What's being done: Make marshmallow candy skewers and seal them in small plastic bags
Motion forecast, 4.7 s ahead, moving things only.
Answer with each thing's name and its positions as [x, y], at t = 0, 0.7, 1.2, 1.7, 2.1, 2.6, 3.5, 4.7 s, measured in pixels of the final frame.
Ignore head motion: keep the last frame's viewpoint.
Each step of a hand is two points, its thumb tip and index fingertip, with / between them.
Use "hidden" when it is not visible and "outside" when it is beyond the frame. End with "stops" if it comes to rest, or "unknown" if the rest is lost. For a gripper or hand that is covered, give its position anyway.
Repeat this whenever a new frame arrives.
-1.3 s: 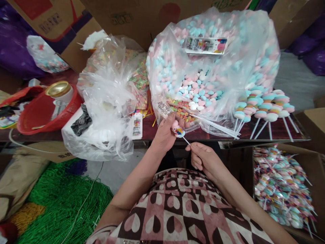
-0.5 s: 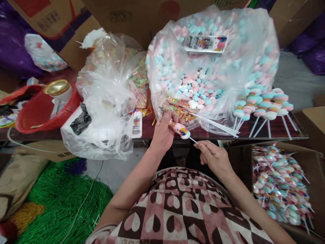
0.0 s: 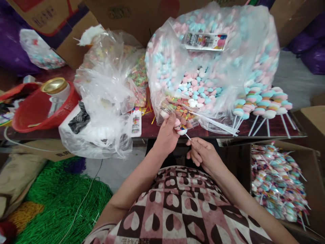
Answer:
pastel marshmallow skewer: [178, 127] [184, 116] [189, 121] [197, 121] [199, 121] [203, 126] [195, 122] [198, 124]
small printed clear plastic bag: [172, 118] [178, 111] [187, 113] [200, 115] [203, 114] [208, 121] [198, 115] [200, 119]
left hand: [176, 111]/[180, 117] [192, 122]/[190, 118] [196, 126]/[196, 128] [200, 133]/[198, 121] [198, 130]/[201, 128] [197, 136]/[198, 139] [193, 134]/[193, 132] [193, 132]/[196, 136]
right hand: [190, 139]/[187, 144] [196, 137]/[193, 136] [200, 127]/[195, 126] [196, 126]/[200, 119] [203, 123]/[203, 123] [199, 121]/[201, 121] [197, 131]/[194, 130] [202, 134]/[199, 137]

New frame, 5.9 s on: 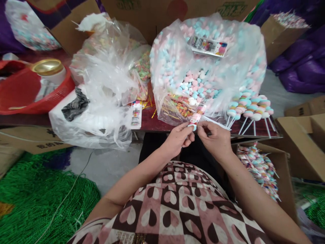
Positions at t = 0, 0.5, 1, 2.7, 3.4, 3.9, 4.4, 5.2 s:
pastel marshmallow skewer: [194, 121] [196, 120] [194, 121] [189, 117] [187, 114] [185, 118] [184, 112] [194, 118]
small printed clear plastic bag: [197, 117] [198, 116] [196, 117] [191, 114] [185, 108] [183, 112] [182, 107] [193, 112]
left hand: [196, 126]/[196, 129] [195, 128]/[194, 121] [196, 128]/[193, 131] [191, 123]/[189, 121] [189, 113]/[189, 109] [189, 114]/[191, 117] [194, 120]/[193, 121] [201, 128]/[197, 131]
right hand: [200, 126]/[196, 127] [201, 130]/[198, 131] [198, 127]/[194, 125] [191, 133]/[189, 136] [193, 137]/[187, 133] [191, 138]/[184, 134] [191, 134]/[186, 127] [200, 127]/[196, 124]

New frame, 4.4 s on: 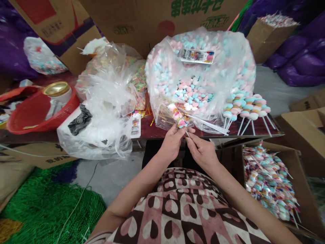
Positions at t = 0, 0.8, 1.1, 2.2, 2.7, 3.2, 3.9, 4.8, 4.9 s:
pastel marshmallow skewer: [179, 119] [188, 123] [190, 125] [203, 137] [199, 135] [197, 132] [195, 131] [194, 133] [195, 134]
small printed clear plastic bag: [176, 115] [188, 118] [190, 121] [205, 132] [202, 131] [199, 128] [196, 126] [196, 129] [197, 131]
left hand: [188, 125]/[189, 127] [195, 133]/[193, 136] [198, 137]/[196, 138] [207, 151]/[203, 151] [200, 143]/[197, 151] [197, 139]/[198, 139] [200, 143]/[195, 134] [194, 141]/[192, 137] [196, 141]/[194, 137]
right hand: [188, 139]/[183, 133] [196, 132]/[192, 129] [199, 134]/[195, 133] [208, 150]/[203, 147] [204, 146]/[200, 145] [202, 145]/[199, 146] [200, 142]/[198, 139] [200, 144]/[196, 143] [201, 143]/[197, 144]

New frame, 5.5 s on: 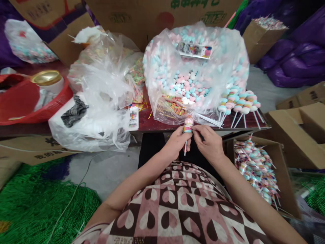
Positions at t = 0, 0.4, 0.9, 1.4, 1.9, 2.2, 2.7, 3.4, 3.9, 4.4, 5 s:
pastel marshmallow skewer: [188, 125] [188, 125] [187, 125] [188, 123] [186, 109] [188, 100] [180, 103] [182, 104] [191, 103] [171, 104] [172, 113]
small printed clear plastic bag: [189, 121] [188, 122] [188, 122] [190, 119] [186, 105] [188, 96] [178, 100] [180, 99] [192, 100] [171, 104] [173, 112]
left hand: [194, 133]/[192, 132] [193, 133]/[191, 132] [191, 132]/[191, 131] [188, 128]/[189, 132] [187, 122]/[192, 127] [183, 117]/[185, 118] [185, 117]/[184, 125] [187, 113]/[181, 119] [187, 118]/[183, 126] [178, 104]/[184, 109] [178, 112]/[176, 124]
right hand: [195, 131]/[190, 129] [194, 130]/[190, 129] [194, 129]/[192, 130] [190, 136]/[187, 138] [182, 135]/[179, 135] [186, 130]/[182, 129] [189, 116]/[183, 117] [188, 119]/[184, 121] [184, 121]/[179, 118] [180, 126]/[174, 124] [188, 115]/[184, 116]

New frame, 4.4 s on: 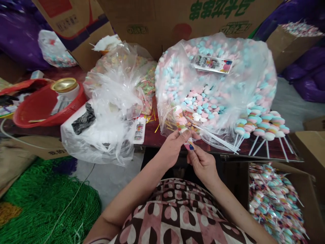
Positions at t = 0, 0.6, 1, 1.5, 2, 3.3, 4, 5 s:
pastel marshmallow skewer: [182, 124] [182, 136] [184, 134] [128, 120] [127, 124] [131, 126] [131, 127] [151, 125]
small printed clear plastic bag: [182, 124] [184, 135] [189, 131] [127, 117] [126, 120] [130, 123] [130, 124] [151, 122]
gold twist tie: hidden hidden hidden hidden hidden [160, 123] [156, 120] [151, 137]
left hand: [191, 129]/[196, 132] [190, 141]/[186, 152] [183, 144]/[183, 145] [133, 127]/[138, 133] [133, 130]/[138, 136] [135, 133]/[140, 138] [134, 134]/[140, 139] [152, 134]/[154, 142]
right hand: [190, 150]/[183, 145] [201, 141]/[196, 139] [178, 133]/[181, 129] [155, 124]/[152, 123] [160, 124]/[160, 126] [161, 121]/[160, 121] [158, 121]/[157, 123] [155, 137]/[155, 140]

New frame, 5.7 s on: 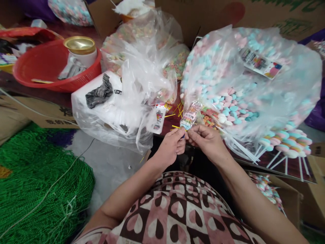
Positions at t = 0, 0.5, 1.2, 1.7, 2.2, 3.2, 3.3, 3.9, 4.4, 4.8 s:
pastel marshmallow skewer: [189, 119] [205, 128] [196, 118] [202, 125] [199, 125] [240, 162] [267, 180] hidden hidden hidden
small printed clear plastic bag: [190, 115] [208, 124] [198, 114] [203, 123] [200, 118] [241, 166] [268, 187] hidden hidden hidden
gold twist tie: [178, 128] [196, 142] [191, 132] [193, 137] [195, 143] [234, 149] [261, 163] hidden hidden hidden
left hand: [188, 126]/[185, 137] [198, 138]/[194, 152] [193, 129]/[191, 139] [199, 136]/[204, 122] unknown
right hand: [187, 131]/[188, 136] [199, 142]/[193, 141] [195, 132]/[194, 136] [196, 133]/[198, 139] [210, 138]/[203, 143] [258, 151]/[241, 152] [280, 167]/[262, 165] [318, 187]/[309, 179] [267, 140]/[258, 139] [256, 146]/[260, 151]

